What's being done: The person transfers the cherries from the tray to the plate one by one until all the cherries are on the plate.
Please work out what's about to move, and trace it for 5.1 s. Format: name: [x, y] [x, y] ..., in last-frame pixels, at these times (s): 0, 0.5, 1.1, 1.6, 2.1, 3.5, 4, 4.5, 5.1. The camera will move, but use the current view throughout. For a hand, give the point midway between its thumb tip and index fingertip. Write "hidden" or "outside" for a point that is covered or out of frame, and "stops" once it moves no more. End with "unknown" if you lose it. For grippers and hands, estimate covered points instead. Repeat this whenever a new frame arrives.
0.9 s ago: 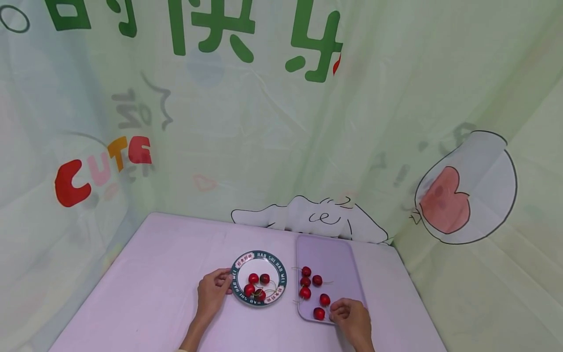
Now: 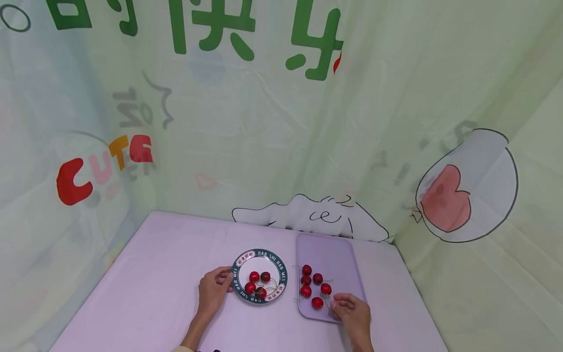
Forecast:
pair of red cherries with joined stems: [321, 296] [317, 299] [314, 298] [308, 295] [303, 293] [288, 281] [287, 278] [286, 277] [285, 274]
right hand: [346, 300] [343, 297] [340, 296] [333, 293] [328, 290] [314, 278] [312, 275] stops

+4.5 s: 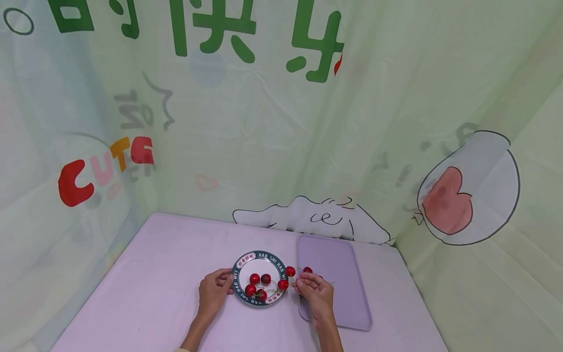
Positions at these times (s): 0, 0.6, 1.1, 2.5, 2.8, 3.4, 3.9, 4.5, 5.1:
pair of red cherries with joined stems: [287, 279] [285, 276] [285, 275] [279, 272] stops
right hand: [311, 276] [310, 274] [310, 273] [302, 273] [300, 274] [298, 275] [294, 277] [291, 279] [304, 276]

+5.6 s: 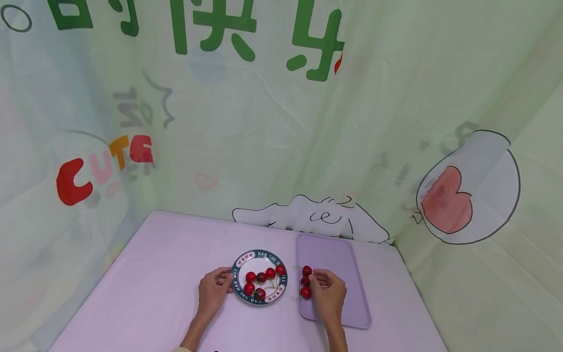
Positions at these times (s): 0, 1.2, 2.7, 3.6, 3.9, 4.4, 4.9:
right hand: [325, 272] [349, 276] stops

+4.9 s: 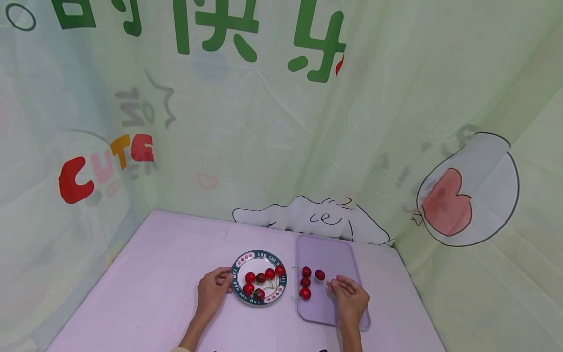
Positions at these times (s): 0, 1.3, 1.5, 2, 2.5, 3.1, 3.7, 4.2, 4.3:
dark red cherry: [319, 275] [311, 275] [308, 275] [301, 272] [291, 273] [278, 276] [270, 279] stops
right hand: [346, 277] [339, 277] [337, 276] [331, 274] [321, 274] [307, 275] [300, 277] stops

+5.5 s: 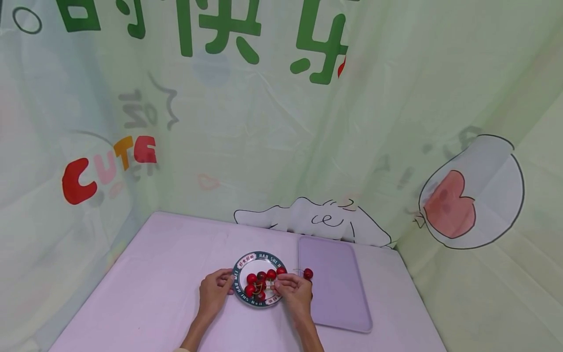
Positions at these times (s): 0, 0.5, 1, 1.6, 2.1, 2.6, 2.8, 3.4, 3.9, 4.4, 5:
right hand: [290, 278] [288, 280] [290, 281] [304, 278] [314, 274] [320, 277] [322, 280] [321, 290] [319, 298] [316, 302] [314, 304]

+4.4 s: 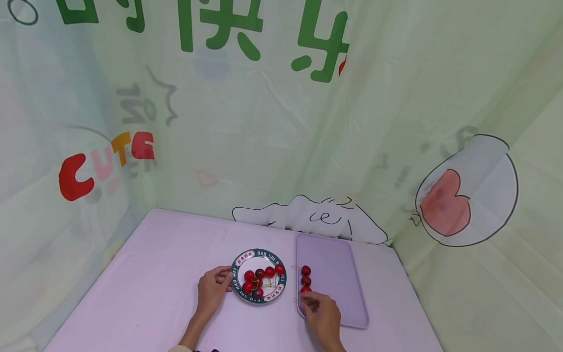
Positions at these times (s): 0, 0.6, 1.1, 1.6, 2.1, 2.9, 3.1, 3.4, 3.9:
right hand: [314, 299] [312, 301] [319, 293] [323, 288] stops

